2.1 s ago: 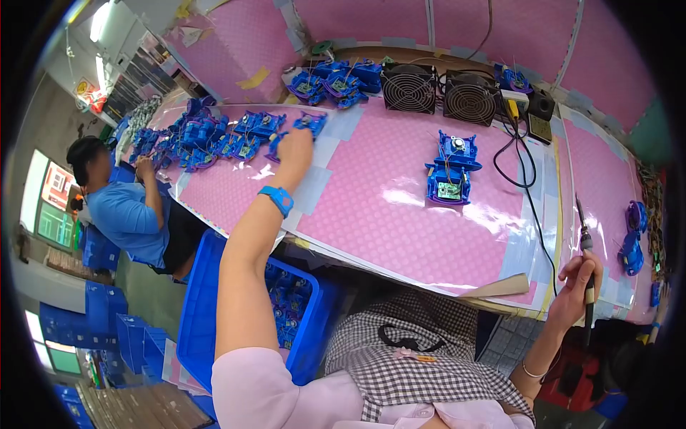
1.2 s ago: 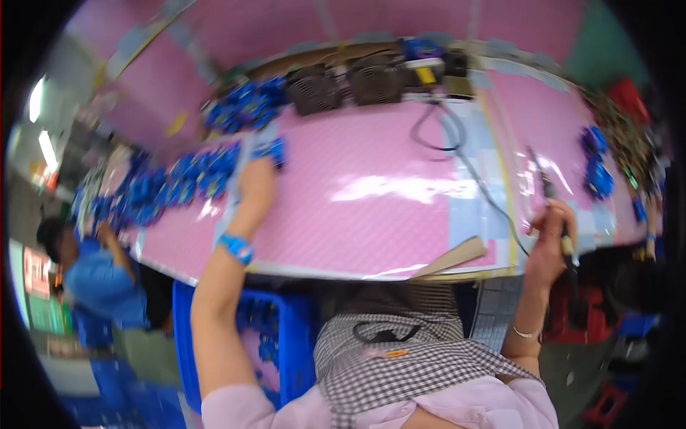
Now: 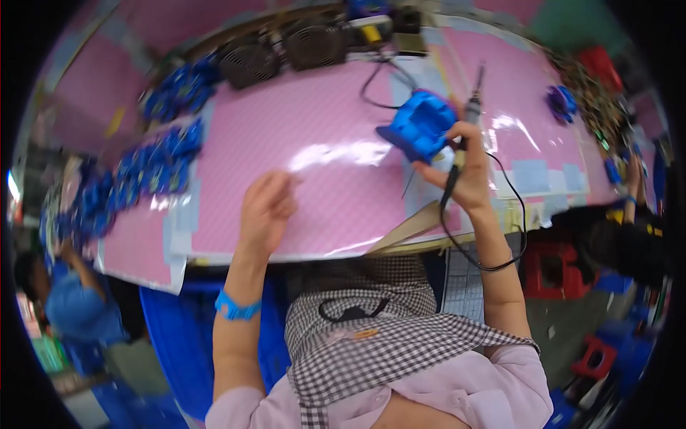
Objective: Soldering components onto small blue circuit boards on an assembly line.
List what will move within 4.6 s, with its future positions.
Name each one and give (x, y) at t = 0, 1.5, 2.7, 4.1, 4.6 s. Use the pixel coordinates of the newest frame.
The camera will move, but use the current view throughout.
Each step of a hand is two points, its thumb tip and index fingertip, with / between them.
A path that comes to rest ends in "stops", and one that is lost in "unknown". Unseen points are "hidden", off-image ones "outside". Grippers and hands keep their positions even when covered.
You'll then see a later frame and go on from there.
soldering iron: (467, 134) (418, 213) (366, 168) (390, 198) (387, 200)
blue toy housing with circuit board: (420, 125) (335, 202) (295, 216) (317, 194) (316, 193)
left hand: (277, 175)/(294, 182) (323, 154)/(314, 145) (282, 227)/(270, 241) (287, 190)/(290, 184) (288, 190)/(291, 184)
right hand: (421, 166)/(448, 134) (378, 234)/(407, 233) (351, 181)/(354, 175) (372, 193)/(367, 182) (370, 196)/(365, 184)

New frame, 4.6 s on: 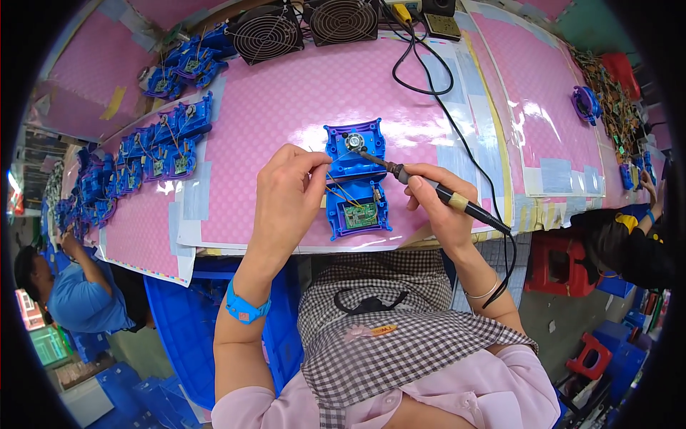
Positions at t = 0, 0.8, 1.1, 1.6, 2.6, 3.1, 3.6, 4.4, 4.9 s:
soldering iron: (431, 188) (447, 177) (447, 176) (447, 177) (450, 175) (449, 176) (448, 176) (468, 176) (461, 184)
left hand: (322, 168)/(326, 161) (348, 163)/(350, 155) (351, 162)/(352, 152) (304, 154)/(303, 145) (360, 165)/(358, 160) (359, 165)/(358, 160) (356, 164)/(355, 158) (358, 165)/(356, 159) (315, 167)/(301, 160)
right hand: (414, 181)/(407, 168) (427, 172)/(422, 160) stops

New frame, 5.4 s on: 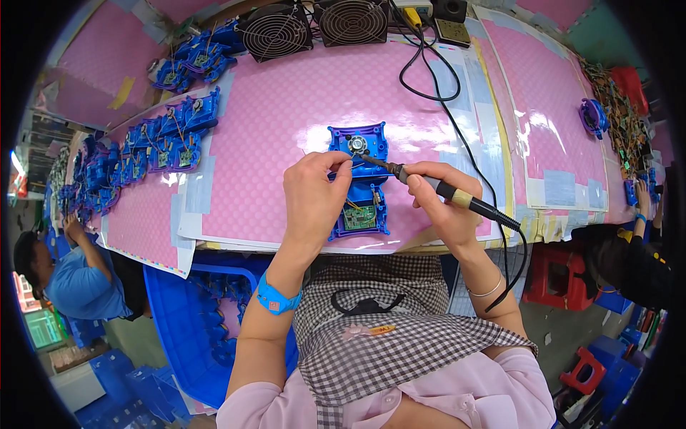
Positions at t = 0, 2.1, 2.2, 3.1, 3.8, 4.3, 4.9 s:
soldering iron: (434, 184) (557, 120) (549, 118) (462, 112) (415, 174) (450, 190) (436, 186)
blue toy housing with circuit board: (359, 176) (147, 217) (142, 220) (126, 220) stops
blue toy housing with circuit board: (594, 118) (519, 92) (507, 97) (402, 163) (356, 170) stops
left hand: (347, 164)/(345, 158) (169, 222)/(167, 211) (155, 226)/(153, 217) (387, 164)/(359, 173) (333, 201)/(315, 215) (329, 166)/(334, 159) (339, 160)/(340, 154)
right hand: (413, 178)/(409, 166) (546, 109)/(552, 97) (534, 113)/(539, 99) (434, 91)/(446, 95) (404, 174)/(398, 166) (435, 182)/(429, 171) (416, 182)/(411, 167)

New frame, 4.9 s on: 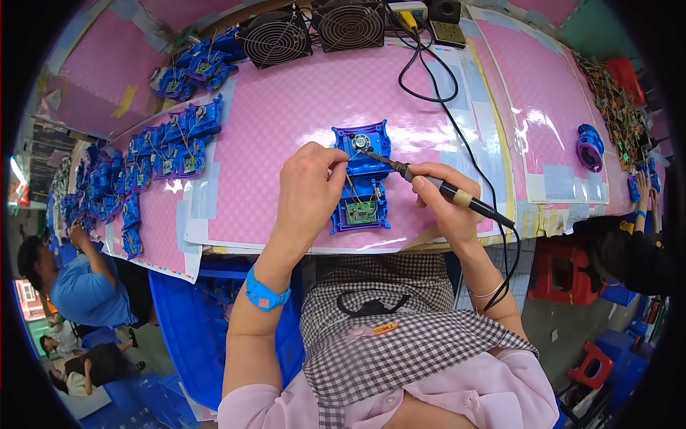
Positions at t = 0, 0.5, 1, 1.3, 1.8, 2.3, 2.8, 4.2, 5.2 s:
soldering iron: (437, 184) (457, 181) (452, 175) (456, 172) (461, 162) (482, 159) (458, 171) stops
blue toy housing with circuit board: (361, 175) (362, 174) (368, 176) (373, 172) (379, 175) (356, 184) (367, 175) (370, 174) (363, 174)
left hand: (342, 162)/(343, 157) (347, 165)/(346, 158) (365, 161)/(362, 153) (371, 157)/(368, 148) (363, 156)/(365, 150) (306, 155)/(308, 154) (357, 151)/(346, 145) (368, 164)/(365, 159) (332, 155)/(328, 151)
right hand: (417, 181)/(412, 167) (438, 173)/(432, 164) (433, 170)/(427, 158) (437, 166)/(431, 155) (447, 160)/(441, 152) (468, 154)/(461, 145) (437, 166)/(435, 157) (434, 173)/(429, 163) (437, 170)/(433, 158)

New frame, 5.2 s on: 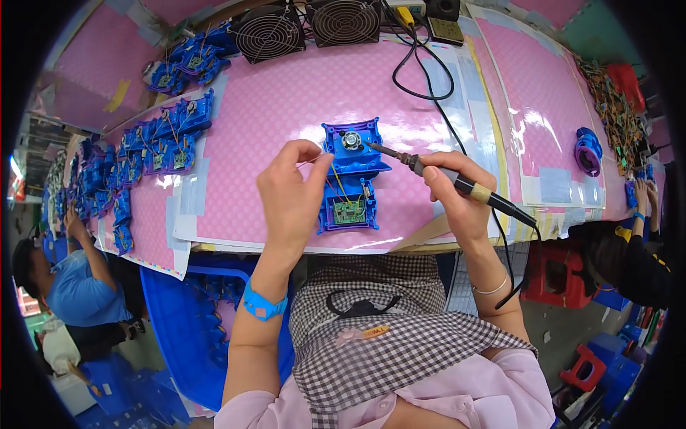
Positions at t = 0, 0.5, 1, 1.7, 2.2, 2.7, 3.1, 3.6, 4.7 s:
soldering iron: (450, 177) (432, 178) (437, 178) (509, 168) (543, 137) (560, 145) (591, 177) (581, 158) (429, 176)
blue toy housing with circuit board: (352, 173) (352, 172) (352, 173) (352, 175) (351, 162) (136, 217) hidden hidden (134, 221)
blue toy housing with circuit board: (587, 151) (587, 151) (587, 151) (587, 151) (587, 151) (587, 151) (587, 151) (580, 132) (359, 173)
left hand: (320, 153)/(316, 148) (340, 158)/(339, 152) unknown
right hand: (428, 170)/(424, 158) (408, 172)/(406, 160) (411, 173)/(409, 160) (503, 152)/(496, 138) (548, 127)/(536, 110) (567, 147)/(558, 131) (594, 157)/(594, 153) (578, 149)/(587, 149) (393, 163)/(403, 162)

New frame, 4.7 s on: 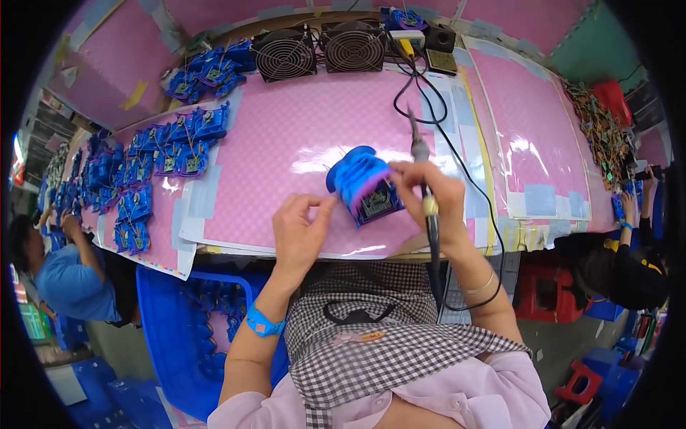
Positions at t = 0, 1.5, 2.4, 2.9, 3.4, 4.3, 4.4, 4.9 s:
soldering iron: (427, 188) (434, 204) (426, 203) (442, 190) stops
left hand: (336, 202)/(327, 205) (335, 180)/(340, 174) (344, 173)/(346, 168) (358, 170)/(361, 163) (363, 169)/(363, 161) (341, 169)/(336, 165) (349, 169)/(346, 163) (363, 180)/(362, 174)
right hand: (396, 176)/(404, 175) (416, 197)/(413, 186) (411, 196)/(411, 183) (424, 184)/(422, 172) (420, 184)/(419, 172) (421, 185)/(420, 176) stops

